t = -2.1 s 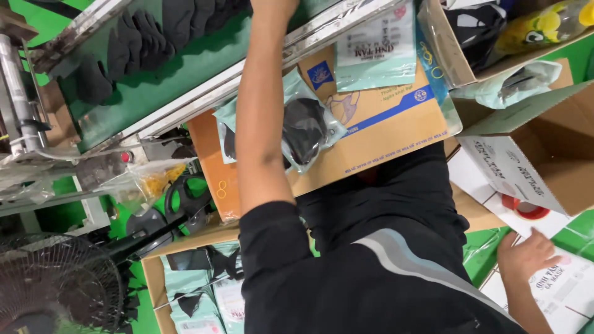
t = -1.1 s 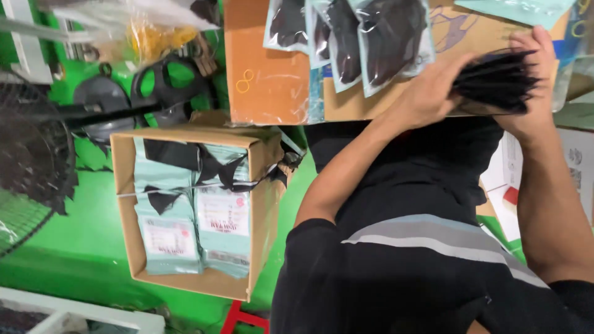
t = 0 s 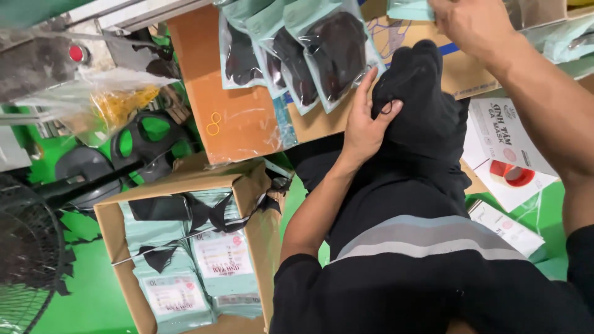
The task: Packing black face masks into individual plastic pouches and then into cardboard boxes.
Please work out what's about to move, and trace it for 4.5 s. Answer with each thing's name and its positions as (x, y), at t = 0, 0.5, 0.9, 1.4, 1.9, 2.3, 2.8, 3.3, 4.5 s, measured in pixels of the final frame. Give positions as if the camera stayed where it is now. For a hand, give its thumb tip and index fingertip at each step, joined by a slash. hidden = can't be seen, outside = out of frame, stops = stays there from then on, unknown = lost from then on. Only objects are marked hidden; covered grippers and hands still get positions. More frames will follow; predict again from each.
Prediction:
stack of black face masks: (413, 93) (430, 60) (437, 70) (431, 94) hidden hidden hidden hidden hidden
mint-green plastic mask pouch: (410, 9) outside (484, 23) (485, 51) (436, 108) (446, 139) (425, 151) (414, 136) hidden
bunch of filled mask pouches: (302, 51) (302, 51) (302, 51) (302, 51) (302, 51) (302, 51) (302, 51) (302, 51) (334, 136)
left hand: (400, 102)/(376, 67) (408, 58)/(413, 53) (423, 72)/(412, 60) (410, 114)/(407, 98) (384, 116)/(387, 107) (437, 154)/(433, 133) (404, 157)/(406, 144) (372, 150)/(372, 135) (316, 147)/(300, 123)
right hand: (445, 17)/(446, 14) (447, 41)/(452, 32) (452, 69)/(470, 52) (460, 85)/(466, 59) (403, 196)/(399, 181) (448, 144)/(449, 139) (437, 144)/(431, 141) (461, 109)/(457, 115) (363, 139)/(372, 99)

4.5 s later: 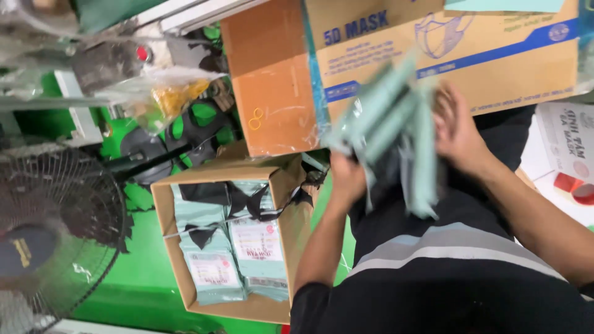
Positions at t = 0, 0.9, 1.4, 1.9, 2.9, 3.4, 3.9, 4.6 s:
bunch of filled mask pouches: (390, 135) outside outside outside outside outside outside outside
left hand: (369, 148)/(354, 121) outside outside outside/(576, 134) outside (563, 160)/(592, 167) (577, 181)/(577, 176) outside
right hand: (424, 140)/(438, 93) outside outside unknown

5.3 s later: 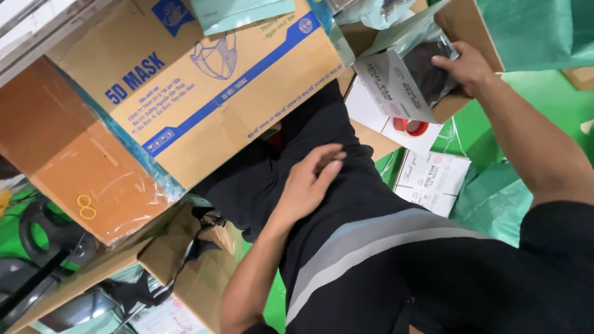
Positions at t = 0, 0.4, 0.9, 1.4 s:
left hand: (341, 165)/(342, 149) (251, 248)/(240, 231) outside unknown
right hand: (434, 58)/(447, 43) (397, 68)/(405, 55) unknown

